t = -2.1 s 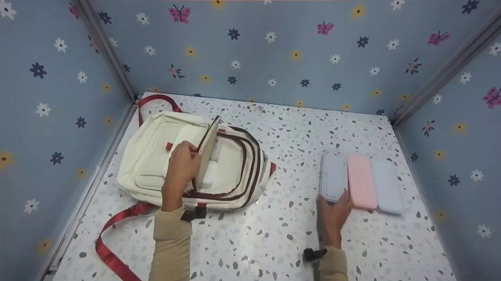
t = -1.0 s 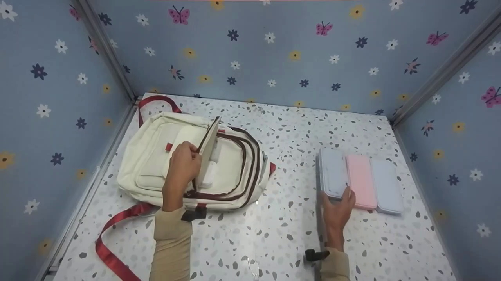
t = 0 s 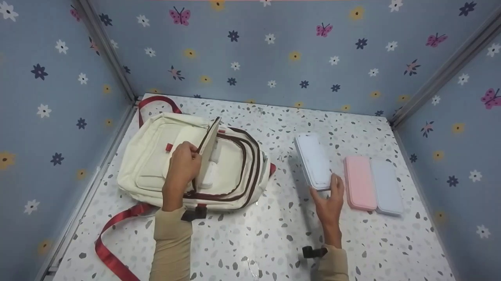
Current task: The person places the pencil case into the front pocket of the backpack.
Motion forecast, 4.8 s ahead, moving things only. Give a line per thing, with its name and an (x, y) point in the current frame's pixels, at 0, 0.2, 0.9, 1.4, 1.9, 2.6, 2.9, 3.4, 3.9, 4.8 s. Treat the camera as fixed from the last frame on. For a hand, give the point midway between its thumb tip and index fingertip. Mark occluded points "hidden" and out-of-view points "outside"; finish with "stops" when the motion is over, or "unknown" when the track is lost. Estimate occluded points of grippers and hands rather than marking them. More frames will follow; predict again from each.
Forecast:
light blue pencil case: (314, 161) (305, 159) (273, 159) (251, 163) (236, 164) (233, 157) (232, 154) (229, 152) stops
left hand: (192, 149) (192, 149) (191, 149) (192, 149) (193, 147) (195, 146) (200, 146) stops
right hand: (316, 177) (311, 175) (285, 172) (265, 172) (250, 169) (252, 160) (249, 155) (239, 150) (233, 149) (234, 149)

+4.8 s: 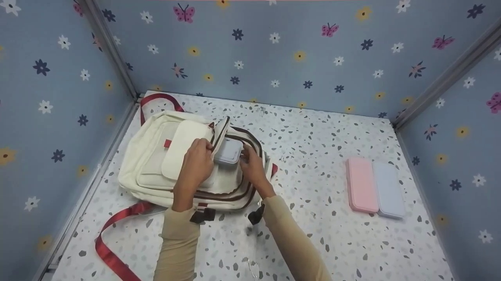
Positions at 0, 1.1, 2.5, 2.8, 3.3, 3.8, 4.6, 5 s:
right hand: (237, 149) (236, 151) (344, 176) (356, 186) (359, 191) (358, 194) (359, 193) (358, 188)

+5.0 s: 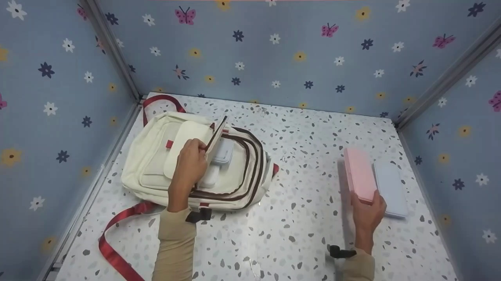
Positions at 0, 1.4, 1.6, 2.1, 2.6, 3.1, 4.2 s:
pink pencil case: (360, 176) (303, 162) (294, 163) (272, 168) (253, 173) (237, 182) (230, 177)
right hand: (360, 187) (314, 175) (306, 174) (286, 176) (270, 179) (256, 185) (243, 178)

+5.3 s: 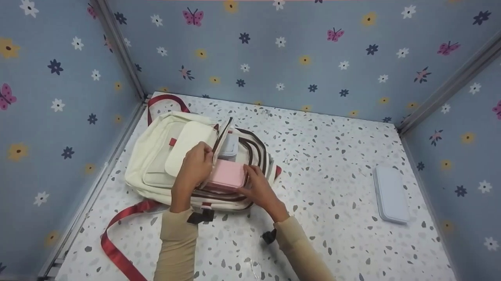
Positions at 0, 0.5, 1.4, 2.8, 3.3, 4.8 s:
right hand: (234, 173) (235, 181) (224, 177) unknown

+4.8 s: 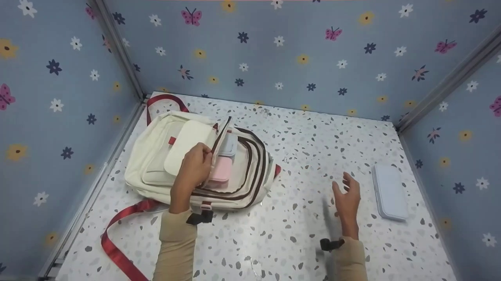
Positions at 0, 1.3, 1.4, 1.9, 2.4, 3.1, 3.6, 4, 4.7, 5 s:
light blue pencil case: (390, 192) (389, 188) (389, 188) (389, 187) (389, 187) (389, 188) (388, 183) (380, 173) (356, 161) (341, 157)
right hand: (334, 174) (383, 192) (384, 193) (389, 199) (390, 201) (391, 201) (390, 195) (382, 187) (364, 174) (348, 170)

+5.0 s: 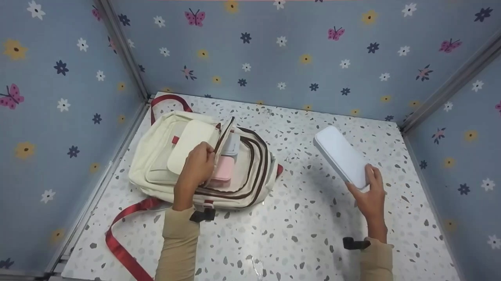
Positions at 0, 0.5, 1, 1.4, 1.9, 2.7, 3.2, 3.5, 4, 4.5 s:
light blue pencil case: (342, 157) (316, 157) (288, 163) (273, 164) (257, 163) (249, 160) (243, 157) stops
left hand: (208, 149) (208, 149) (209, 149) (210, 150) (211, 150) (218, 149) stops
right hand: (350, 169) (326, 166) (300, 169) (286, 170) (271, 167) (259, 162) (247, 156) (237, 153) (239, 152) (245, 162)

